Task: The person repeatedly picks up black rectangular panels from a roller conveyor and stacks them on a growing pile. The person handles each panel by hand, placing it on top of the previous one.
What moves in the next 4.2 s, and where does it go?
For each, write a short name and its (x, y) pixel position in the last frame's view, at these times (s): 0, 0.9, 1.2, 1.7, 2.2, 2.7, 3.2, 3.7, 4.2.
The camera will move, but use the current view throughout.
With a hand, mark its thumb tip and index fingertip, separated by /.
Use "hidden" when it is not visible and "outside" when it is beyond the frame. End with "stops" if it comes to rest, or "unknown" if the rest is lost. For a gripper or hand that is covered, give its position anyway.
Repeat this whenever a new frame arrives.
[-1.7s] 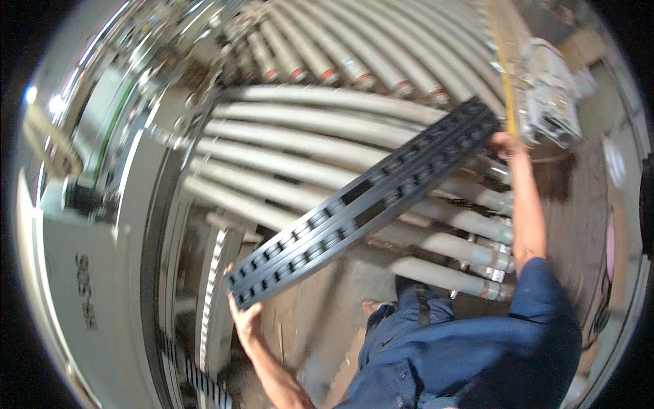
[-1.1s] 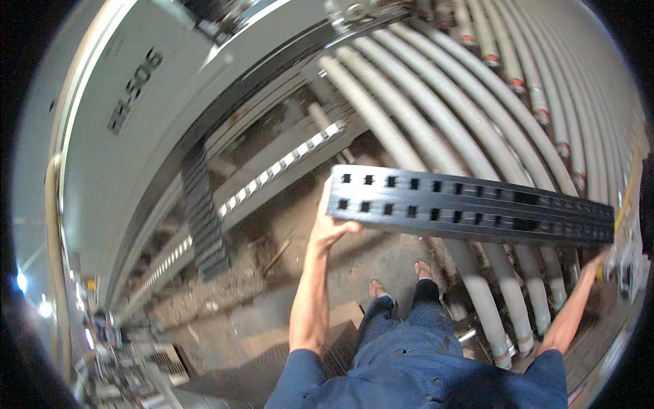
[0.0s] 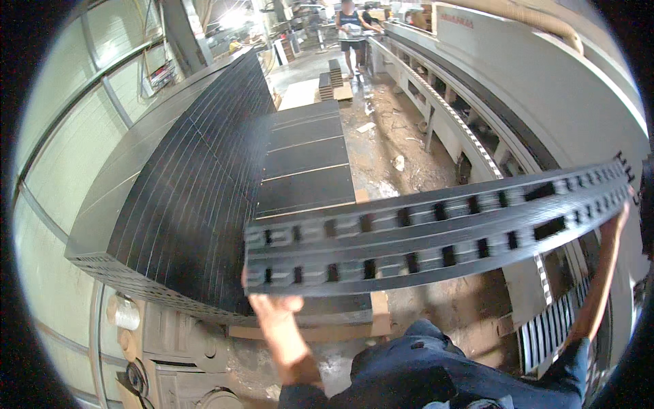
stack of black grooved panels: (450, 233) (314, 168) (294, 175) (282, 183) (288, 176) (285, 164) (285, 168) (283, 173) (285, 165)
left hand: (298, 272)/(272, 246) (248, 272)/(257, 281) (242, 266)/(255, 282) (241, 266)/(253, 288) (247, 263)/(256, 287) (284, 289)/(281, 287) (284, 300)/(279, 292) (278, 280)/(278, 280) (282, 258)/(275, 260)
right hand: (627, 188)/(611, 176) (317, 90)/(311, 110) (283, 106)/(282, 123) (271, 119)/(278, 129) (276, 122)/(277, 123) (306, 107)/(293, 120) (309, 110)/(301, 117) (303, 134)/(307, 139) (308, 154)/(308, 162)

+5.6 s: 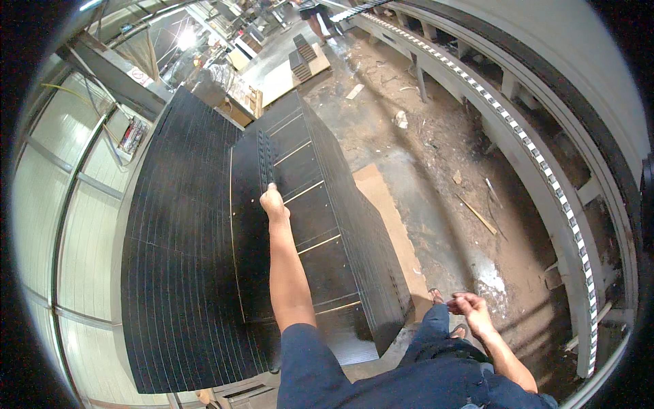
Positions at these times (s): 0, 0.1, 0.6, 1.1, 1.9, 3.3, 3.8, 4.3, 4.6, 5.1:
left hand: (254, 198)/(259, 200) (272, 186)/(278, 190) (442, 214)/(434, 205) (461, 319)/(458, 319) (503, 404)/(502, 402) (486, 324)/(484, 325) (437, 330)/(434, 325) (449, 325)/(441, 325) (450, 322)/(444, 320) (448, 318)/(444, 319)
right hand: (452, 303)/(446, 302) (478, 300)/(472, 298) (576, 365)/(579, 356) unknown

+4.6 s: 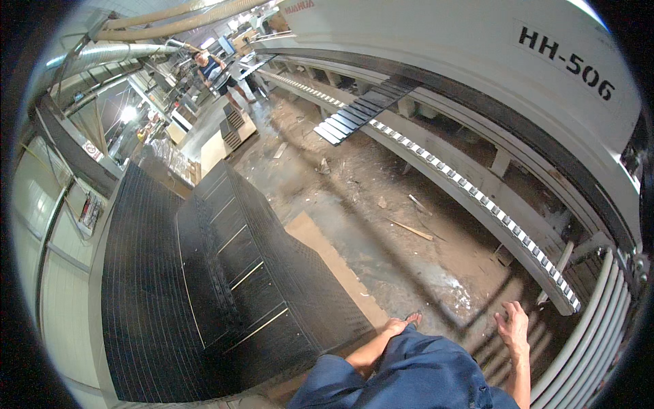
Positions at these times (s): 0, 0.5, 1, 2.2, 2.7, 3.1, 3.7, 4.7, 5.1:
black grooved panel: (364, 109) (364, 109) (364, 109) (497, 174) (559, 238) (575, 272) (599, 320) hidden hidden
left hand: (407, 323)/(402, 324) (404, 320)/(402, 323) (394, 321)/(394, 324) (448, 279)/(462, 263) outside outside (466, 317)/(468, 316) (454, 354)/(453, 351) (477, 357)/(477, 352)
right hand: (498, 318)/(505, 305) (485, 280)/(493, 264) (440, 213)/(444, 192) (444, 244)/(468, 219) (476, 281)/(503, 254) (492, 298)/(520, 271) (523, 331)/(551, 310) (557, 376)/(581, 356) (555, 380)/(578, 365)

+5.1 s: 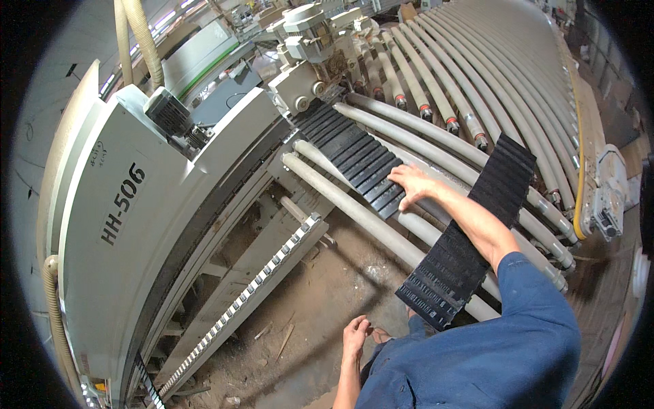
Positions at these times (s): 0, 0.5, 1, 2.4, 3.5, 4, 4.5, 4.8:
black grooved panel: (350, 155) (357, 214) (406, 243) (485, 235) (484, 230) (468, 246) stops
black grooved panel: (148, 383) (148, 383) (148, 383) (148, 383) (148, 383) (148, 383) (148, 383) (217, 341)
left hand: (365, 321)/(365, 317) (341, 294)/(342, 284) (366, 330)/(374, 312) (405, 312)/(409, 281) (402, 312)/(393, 283) (369, 339)/(358, 332) (366, 357)/(364, 355) (365, 361)/(365, 358)
right hand: (402, 210)/(388, 179) (356, 297)/(355, 275) (410, 205)/(407, 204) (492, 231)/(512, 225) (500, 228)/(518, 221) (445, 205)/(450, 185) (307, 294)/(294, 277) (301, 319)/(280, 302)

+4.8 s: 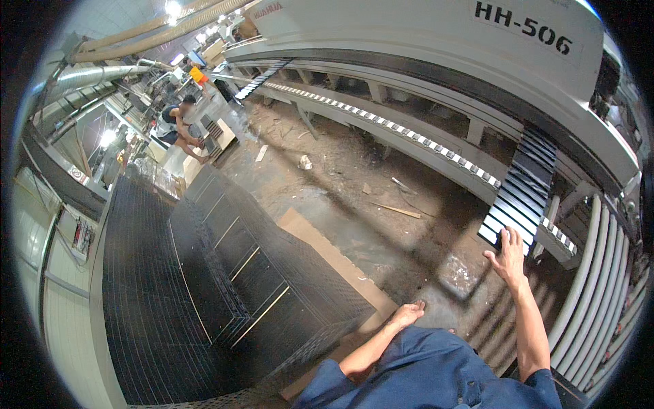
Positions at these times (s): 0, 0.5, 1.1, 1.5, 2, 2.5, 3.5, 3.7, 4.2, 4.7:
black grooved panel: (521, 191) (555, 210) (602, 245) (616, 268) (620, 280) (605, 301) (564, 407) outside (552, 399) (549, 395)
left hand: (423, 313)/(424, 312) (429, 309)/(425, 311) (426, 309)/(426, 312) (426, 305)/(422, 309) (431, 306)/(426, 309) (514, 292)/(515, 297) (515, 364)/(522, 359) (508, 363)/(496, 364) (508, 366)/(496, 370) (514, 360)/(504, 350)
right hand: (491, 254)/(507, 230) (525, 274)/(541, 256) (549, 298)/(567, 284) (564, 317)/(581, 304) (570, 324)/(586, 314) (529, 293)/(541, 297) (531, 402)/outside (528, 405)/outside outside outside

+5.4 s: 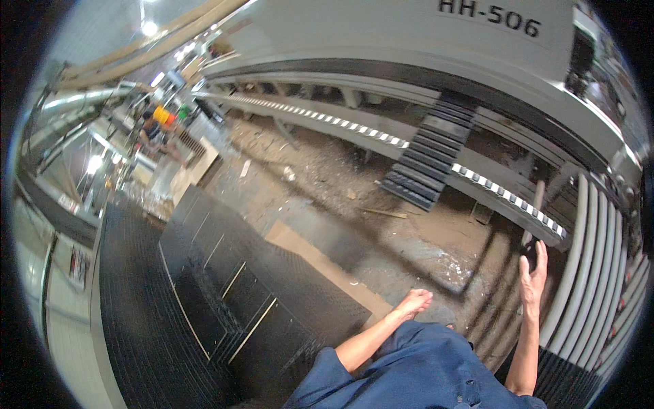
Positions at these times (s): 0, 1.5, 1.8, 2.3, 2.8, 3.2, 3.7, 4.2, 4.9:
black grooved panel: (429, 151) (561, 208) (576, 219) (592, 236) (601, 246) (578, 262) (569, 285) (566, 354) (556, 384)
left hand: (432, 294)/(432, 296) (398, 312)/(393, 314) (402, 307)/(395, 311) (403, 302)/(396, 306) (400, 301)/(396, 303) (470, 277)/(474, 280) (487, 302)/(500, 286) (486, 334)/(512, 349) (500, 354)/(537, 349)
right hand: (524, 260)/(540, 244) (512, 266)/(535, 240) (530, 279)/(552, 253) (552, 299)/(575, 271) (565, 305)/(586, 281) (506, 267)/(524, 267) (574, 293)/(568, 288) (566, 368)/(571, 362) outside

